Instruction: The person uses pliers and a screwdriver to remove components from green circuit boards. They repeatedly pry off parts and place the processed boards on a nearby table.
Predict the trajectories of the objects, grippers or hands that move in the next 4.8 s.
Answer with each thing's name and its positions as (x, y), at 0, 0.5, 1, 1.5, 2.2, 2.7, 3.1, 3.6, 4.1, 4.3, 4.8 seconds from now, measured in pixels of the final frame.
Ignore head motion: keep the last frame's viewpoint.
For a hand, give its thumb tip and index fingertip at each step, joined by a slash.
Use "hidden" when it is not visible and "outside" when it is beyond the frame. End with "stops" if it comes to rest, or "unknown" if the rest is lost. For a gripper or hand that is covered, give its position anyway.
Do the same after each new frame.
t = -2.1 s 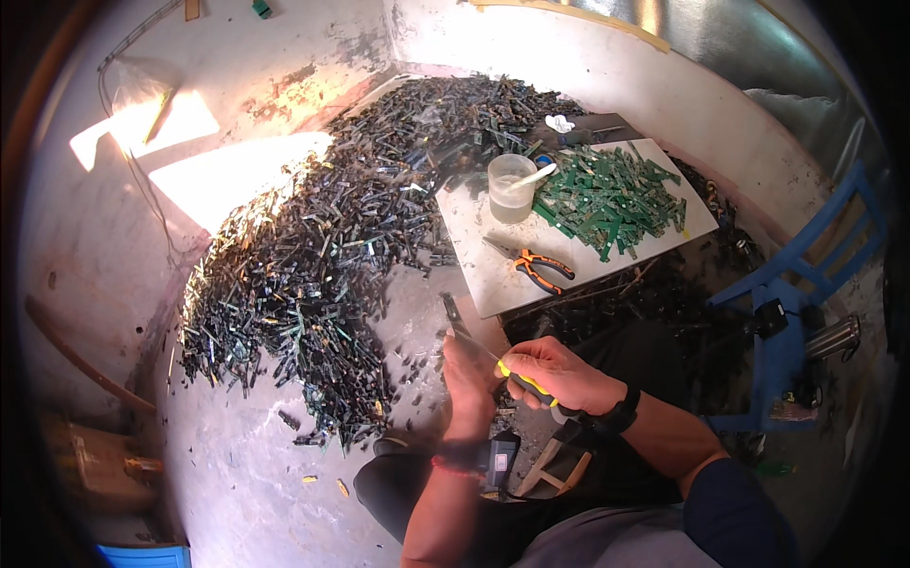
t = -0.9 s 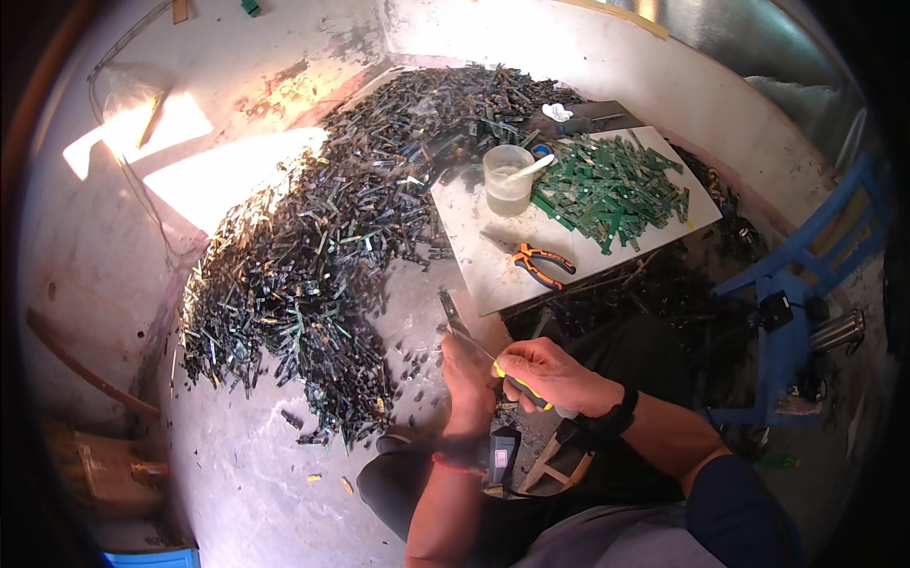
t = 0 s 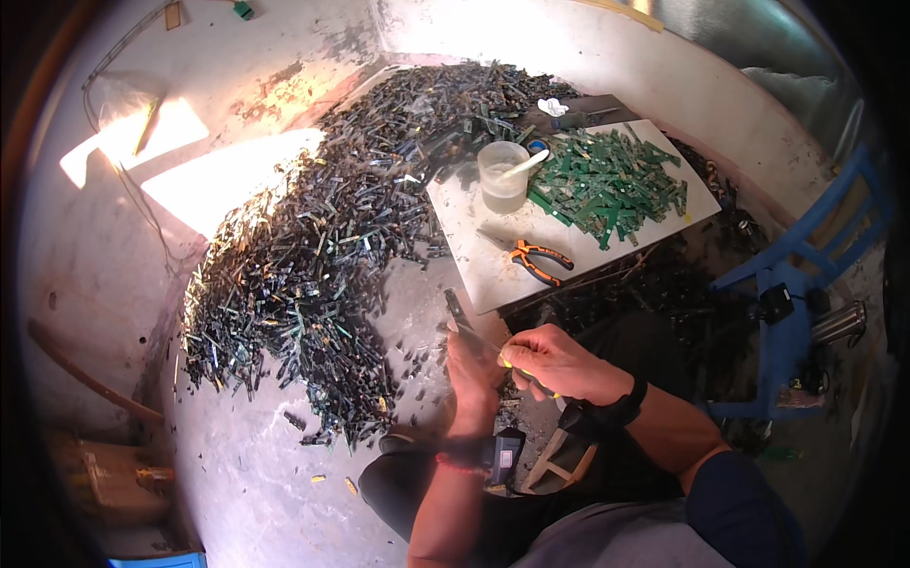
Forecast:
yellow and black screwdriver: (506, 362) (509, 363) (512, 362) (518, 358) (505, 354) (513, 350) (511, 351) (508, 317) (516, 331) (517, 336) (522, 320)
narrow green circuit board: (459, 318) (456, 314) (460, 313) (463, 312) (461, 315) (454, 316) (450, 320) (483, 312) (479, 334) (482, 335) (488, 339)
left hand: (445, 332)/(476, 350) (444, 331)/(470, 352) (444, 328)/(472, 351) (447, 326)/(477, 349) (448, 329)/(475, 348) (447, 330)/(474, 347) (438, 333)/(466, 352) (475, 323)/(513, 349) (450, 324)/(495, 353) (451, 322)/(497, 341) (441, 321)/(470, 347)
right hand: (507, 355)/(509, 375) (511, 353)/(510, 376) (514, 354)/(516, 377) (519, 348)/(513, 369) (504, 352)/(504, 368) (509, 368)/(518, 361) (508, 375)/(514, 374) (499, 333)/(492, 322) (518, 346)/(510, 332) (516, 351)/(512, 335) (529, 333)/(522, 334)

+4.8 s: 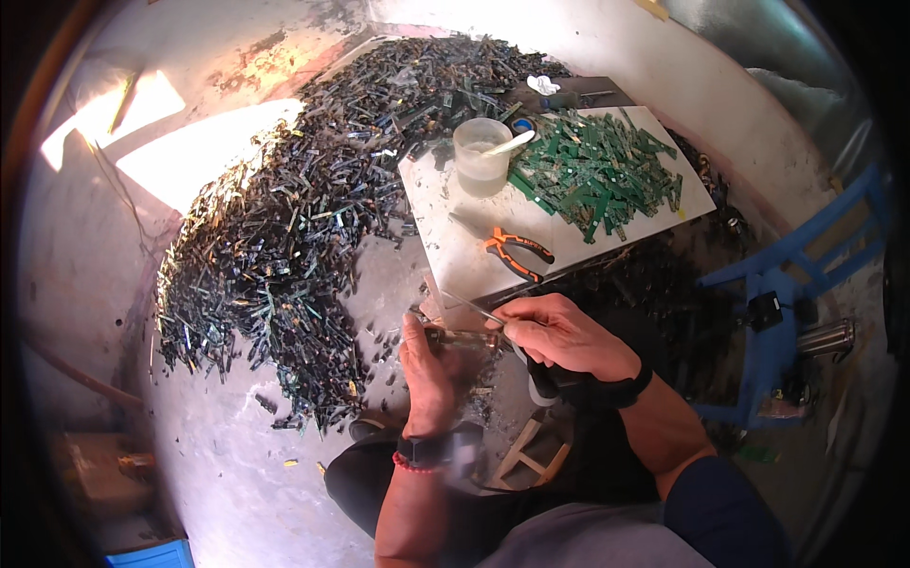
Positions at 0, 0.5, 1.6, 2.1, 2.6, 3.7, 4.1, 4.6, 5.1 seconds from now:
yellow and black screwdriver: (495, 319) (501, 333) (500, 322) (555, 246) (540, 225) (536, 218) stops
narrow green circuit board: (458, 337) (454, 336) (461, 330) (467, 335) (460, 345) (415, 329) (424, 306) (416, 317) (414, 315)
left hand: (408, 313)/(439, 342) (406, 313)/(446, 332) (424, 312)/(454, 326) (424, 311)/(448, 336) (414, 328)/(439, 355) (383, 329)/(433, 350) (404, 321)/(448, 342) (402, 330)/(449, 321) (403, 326)/(438, 355)
right hand: (501, 334)/(495, 332) (496, 360)/(492, 329) (489, 345)/(486, 321) (559, 261)/(554, 236) (550, 233)/(542, 216) (433, 331)/(425, 334) (430, 302)/(420, 304) (423, 311)/(411, 314) (418, 300)/(407, 294)

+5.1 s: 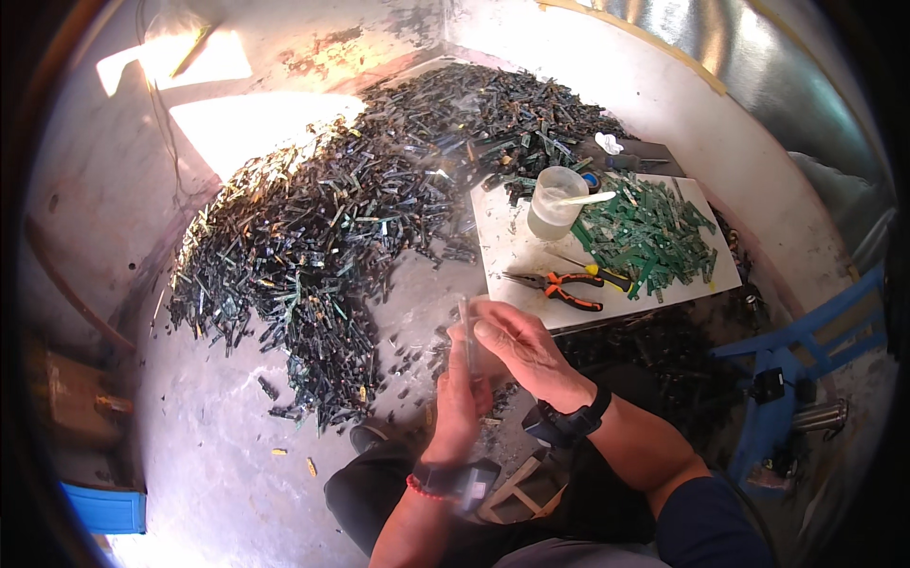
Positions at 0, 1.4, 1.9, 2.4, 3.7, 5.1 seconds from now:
narrow green circuit board: (468, 337) (475, 349) (465, 372) (464, 376) (468, 376) (456, 366)
left hand: (452, 345)/(479, 378) (445, 354)/(459, 393) (442, 376)/(449, 413) (447, 384)/(451, 423) (455, 384)/(456, 421) (401, 358)/(431, 375)
right hand: (482, 323)/(467, 315) (501, 332)/(480, 331) (492, 345)/(474, 344) (488, 347)/(467, 350) (486, 355)/(468, 352) (482, 359)/(486, 363)

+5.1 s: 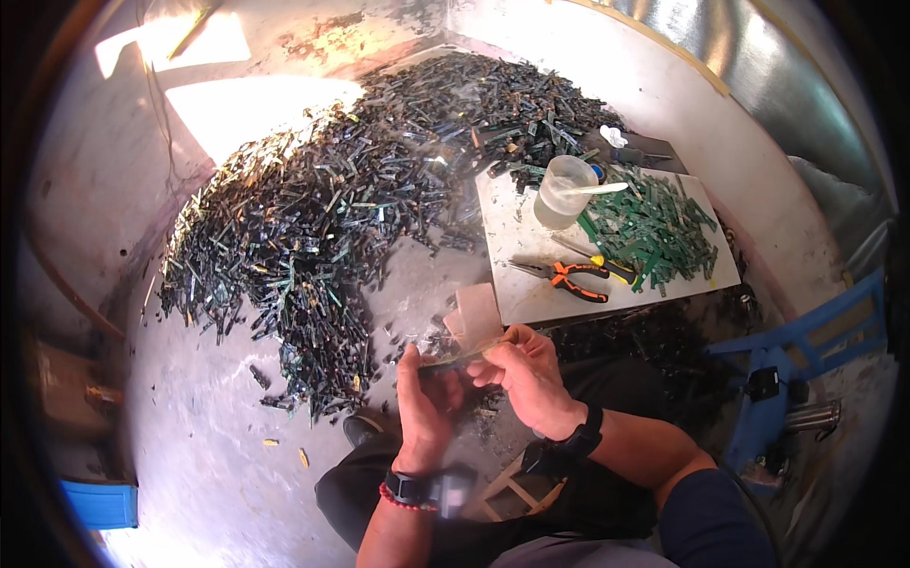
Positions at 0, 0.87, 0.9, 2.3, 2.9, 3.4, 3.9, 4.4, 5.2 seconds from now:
yellow and black screwdriver: (597, 260) (597, 260) (597, 260) (594, 260) (585, 311) (559, 360) (557, 356) (556, 353) (525, 374)
narrow green circuit board: (462, 355) (452, 367) (451, 369) (456, 367) (451, 369) (442, 367) (440, 364) (442, 362) (439, 370)
left hand: (405, 346)/(435, 364) (396, 340)/(442, 366) (397, 340)/(441, 367) (423, 333)/(449, 362) (415, 335)/(443, 367) (404, 339)/(432, 360) stops
right hand: (489, 348)/(493, 352) (481, 367)/(479, 371) (479, 370)/(478, 373) (620, 270)/(626, 261) (610, 316)/(602, 305) (580, 367)/(578, 354) (577, 363)/(576, 347) (577, 361)/(576, 346) (542, 388)/(529, 365)

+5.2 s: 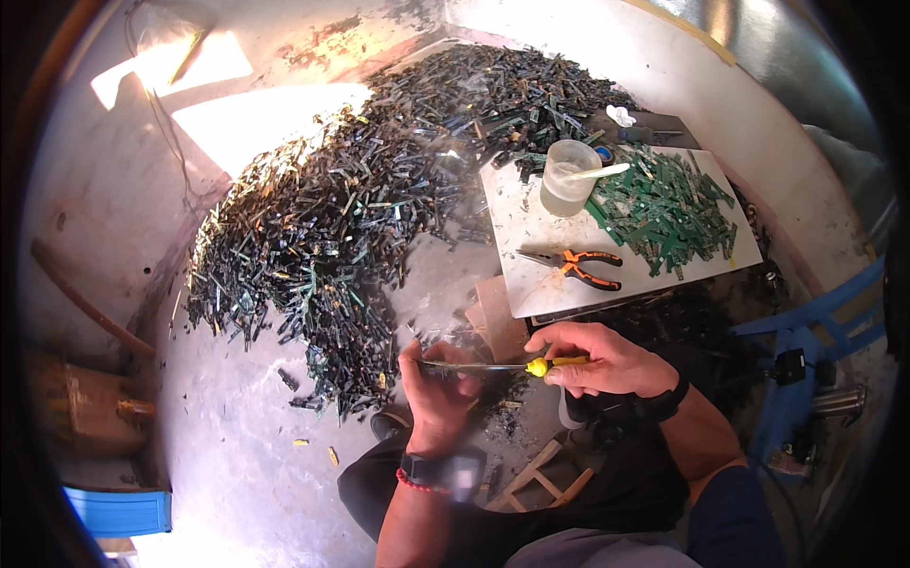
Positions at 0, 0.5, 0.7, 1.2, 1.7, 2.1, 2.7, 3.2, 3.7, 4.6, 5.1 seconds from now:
yellow and black screwdriver: (536, 368) (523, 380) (514, 386) (497, 397) (495, 399) (489, 407) (485, 407) (480, 401) (477, 400) (505, 378) (518, 391)
narrow green circuit board: (451, 366) (438, 373) (433, 375) (425, 379) (426, 375) (419, 384) (418, 382) (420, 377) (415, 378) (431, 365) (412, 367)
left hand: (414, 340)/(447, 364) (395, 340)/(423, 363) (391, 341)/(416, 369) (384, 342)/(407, 371) (381, 341)/(409, 367) (379, 341)/(404, 371) (380, 338)/(403, 371) (380, 336)/(403, 366) (374, 335)/(399, 365) (398, 325)/(420, 351) (379, 337)/(397, 353)
right hand: (553, 382)/(538, 359) (538, 386)/(520, 374) (528, 393)/(511, 385) (511, 397)/(490, 392) (505, 415)/(484, 399) (500, 406)/(480, 400) (494, 403)/(476, 401) (486, 400)/(474, 395) (483, 406)/(473, 399) (522, 383)/(504, 375) (527, 382)/(509, 389)

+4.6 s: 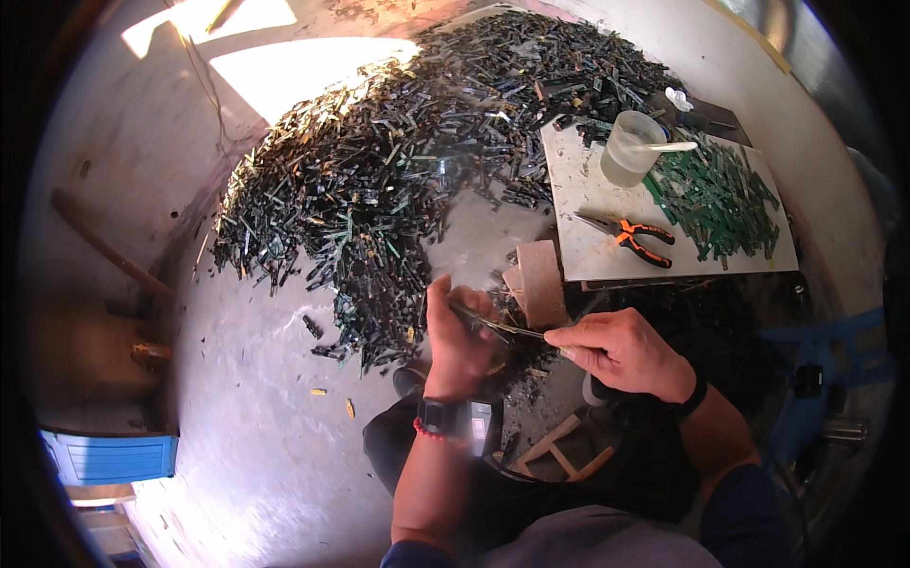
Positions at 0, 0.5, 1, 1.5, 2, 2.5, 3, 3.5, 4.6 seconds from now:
yellow and black screwdriver: (555, 339) (566, 353) (560, 349) (559, 346) (534, 351) (523, 352) (524, 357) (527, 358) (532, 363)
narrow green circuit board: (476, 319) (454, 319) (458, 317) (456, 317) (466, 322) (467, 319) (466, 324) (466, 326) (462, 340)
left hand: (445, 274)/(467, 304) (422, 286)/(441, 304) (421, 284)/(443, 297) (415, 283)/(436, 304) (425, 283)/(445, 309) (425, 281)/(447, 306) (429, 281)/(450, 311) (430, 290)/(449, 310) (438, 297)/(452, 324)
right hand: (571, 346)/(554, 336) (577, 345)/(557, 351) (572, 340)/(553, 346) (570, 341)/(551, 342) (543, 344)/(527, 347) (529, 368)/(520, 349) (526, 363)/(512, 345) (532, 377)/(516, 353) (527, 357)/(510, 356)

